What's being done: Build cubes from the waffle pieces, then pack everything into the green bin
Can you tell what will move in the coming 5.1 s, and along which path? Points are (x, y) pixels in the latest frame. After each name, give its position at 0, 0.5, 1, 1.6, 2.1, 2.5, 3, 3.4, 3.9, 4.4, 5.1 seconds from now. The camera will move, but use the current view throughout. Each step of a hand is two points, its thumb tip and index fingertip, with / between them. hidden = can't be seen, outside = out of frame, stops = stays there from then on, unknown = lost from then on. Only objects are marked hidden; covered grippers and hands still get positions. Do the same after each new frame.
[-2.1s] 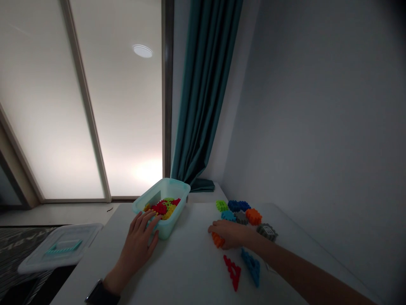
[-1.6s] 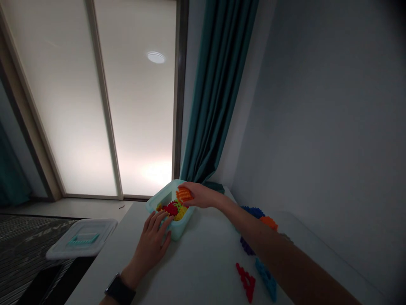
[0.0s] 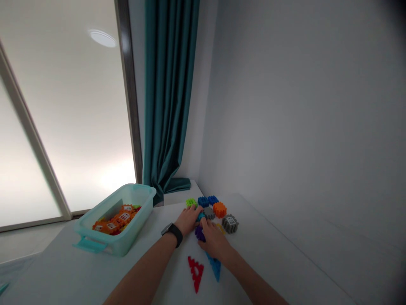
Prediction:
stack of light blue waffle pieces: (201, 215) (180, 215) (110, 212) (111, 216) stops
stack of purple waffle pieces: (200, 233) (201, 211) (129, 208) (130, 203) (130, 203) (130, 203) (130, 203) hidden hidden hidden hidden
stack of lime green waffle pieces: (191, 203) (191, 203) (191, 203) (191, 203) (194, 205) (192, 213) (171, 203) (119, 203) (123, 218) stops
stack of orange waffle pieces: (219, 209) (219, 209) (219, 209) (218, 209) (217, 209) (215, 211) (196, 198) (135, 194) (134, 205) stops
left hand: (199, 223)/(202, 214) (177, 223)/(181, 213) (110, 211)/(115, 201) (177, 212)/(182, 198) (195, 210)/(195, 203) (191, 218)/(194, 212) (169, 210)/(173, 205) (118, 207)/(128, 190) (172, 203)/(176, 195) (200, 209)/(207, 196) (195, 209)/(198, 203)
right hand: (203, 243)/(200, 229) (198, 218)/(201, 209) (131, 203)/(132, 190) (207, 205)/(204, 201) (212, 218)/(217, 204) (217, 222)/(215, 211) (195, 208)/(193, 200) (132, 201)/(132, 185) (199, 196)/(194, 191) (215, 211)/(206, 198) (214, 212)/(209, 204)

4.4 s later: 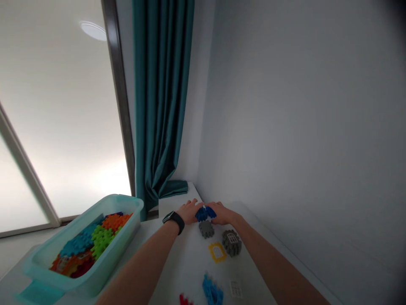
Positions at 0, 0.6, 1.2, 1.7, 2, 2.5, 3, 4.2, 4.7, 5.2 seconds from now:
stack of blue waffle pieces: (201, 214) (192, 216) (117, 206) (105, 219) (98, 227) (98, 227) (98, 227) hidden hidden hidden
stack of dark blue waffle pieces: (210, 212) (212, 214) (136, 208) (123, 216) (115, 221) (115, 221) (115, 221) hidden hidden hidden
stack of gray waffle pieces: (206, 229) (206, 229) (206, 229) (206, 229) (206, 229) (209, 234) (175, 221) (78, 255) stops
stack of gray window waffle pieces: (232, 242) (232, 242) (232, 242) (232, 242) (232, 242) (227, 244) (198, 225) (111, 214) stops
blue triangular waffle pieces: (213, 291) (213, 291) (213, 291) (213, 291) (213, 291) (213, 291) (213, 291) (213, 291) (216, 299) (209, 296)
left hand: (196, 222)/(205, 205) (191, 222)/(195, 213) (115, 218)/(122, 205) (123, 215)/(132, 204) (182, 238)/(191, 222) (204, 244)/(211, 231) (169, 234)/(179, 217) (186, 270)/(193, 252) outside/(221, 293) outside/(212, 284)
right hand: (214, 223)/(204, 207) (213, 224)/(208, 215) (130, 223)/(126, 207) (150, 209)/(145, 198) (217, 242)/(209, 223) (231, 260)/(222, 241) (198, 242)/(196, 227) (212, 260)/(203, 249) (220, 263)/(217, 258) (222, 261)/(215, 249)

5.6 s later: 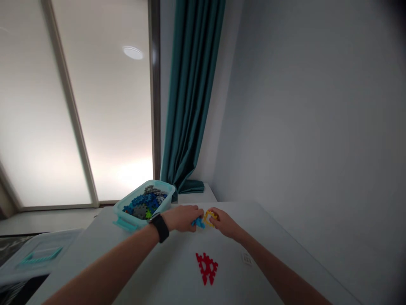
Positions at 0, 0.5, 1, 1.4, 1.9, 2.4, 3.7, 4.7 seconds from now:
mint green plastic bin: (145, 205) (145, 205) (145, 205) (145, 205) (145, 205) (145, 205) (150, 215) (156, 206)
yellow square frame piece: (210, 218) (151, 209) (151, 209) (151, 209) (151, 209) (151, 209) hidden hidden
blue triangular waffle pieces: (199, 222) (144, 200) (141, 205) (141, 205) (141, 205) (141, 205) hidden hidden
red triangular waffle pieces: (207, 267) (207, 267) (207, 267) (210, 269) (211, 266) (204, 255) (146, 218) hidden
small white window piece: (247, 259) (245, 259) (243, 258) (242, 258) (226, 266) (211, 256) hidden hidden
left hand: (193, 230)/(200, 221) (145, 205)/(150, 191) (196, 249)/(200, 237) (203, 278)/(206, 264) (206, 282)/(206, 264) (201, 258)/(198, 258) (133, 210)/(130, 212) (134, 195)/(136, 195)
right hand: (210, 220)/(206, 217) (162, 197)/(158, 189) (234, 254)/(227, 246) (248, 268)/(242, 259) (226, 274)/(224, 268) (210, 258)/(211, 257) (174, 195)/(174, 189) (186, 196)/(186, 188)

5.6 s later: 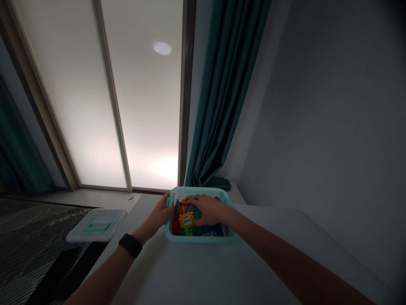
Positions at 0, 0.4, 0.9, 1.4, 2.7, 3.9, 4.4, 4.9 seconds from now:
left hand: (178, 205)/(178, 196) (177, 205)/(178, 197) (177, 205)/(179, 201) (207, 212)/(212, 206) (197, 209)/(205, 195) (181, 201)/(186, 184) (181, 205)/(188, 189) (182, 207)/(188, 192)
right hand: (192, 225)/(185, 204) (193, 205)/(186, 198) (200, 222)/(195, 204) (214, 197)/(205, 194) (208, 180)/(201, 176) (200, 201)/(192, 196) (200, 204)/(189, 196) (200, 216)/(187, 204)

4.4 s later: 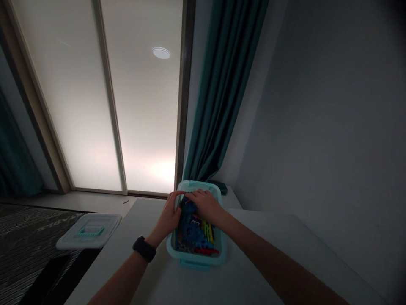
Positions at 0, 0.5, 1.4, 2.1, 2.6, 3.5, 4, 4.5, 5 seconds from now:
left hand: (177, 210)/(184, 194) (178, 212)/(185, 197) (179, 211)/(184, 200) (182, 209)/(186, 197) (183, 209)/(188, 197) (185, 208)/(189, 196) (183, 210)/(189, 199) stops
right hand: (196, 209)/(185, 201) (196, 221)/(184, 209) unknown

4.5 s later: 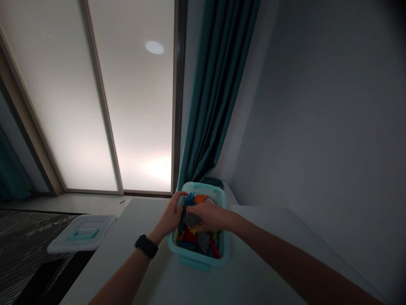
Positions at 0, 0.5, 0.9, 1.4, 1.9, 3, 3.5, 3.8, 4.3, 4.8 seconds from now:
left hand: (181, 208)/(187, 196) (180, 209)/(187, 197) (177, 210)/(185, 201) (180, 211)/(187, 202) (181, 210)/(188, 202) (179, 209)/(185, 201) (180, 207)/(186, 200) (179, 208)/(186, 199) (178, 210)/(186, 199) (179, 207)/(186, 204)
right hand: (196, 230)/(189, 221) (197, 223)/(190, 218) (202, 241)/(184, 232) (207, 254)/(186, 238) (203, 217)/(189, 206) (203, 252)/(190, 242) (200, 244)/(193, 240) (201, 219)/(193, 214) (201, 203)/(191, 190) (198, 214)/(193, 208)

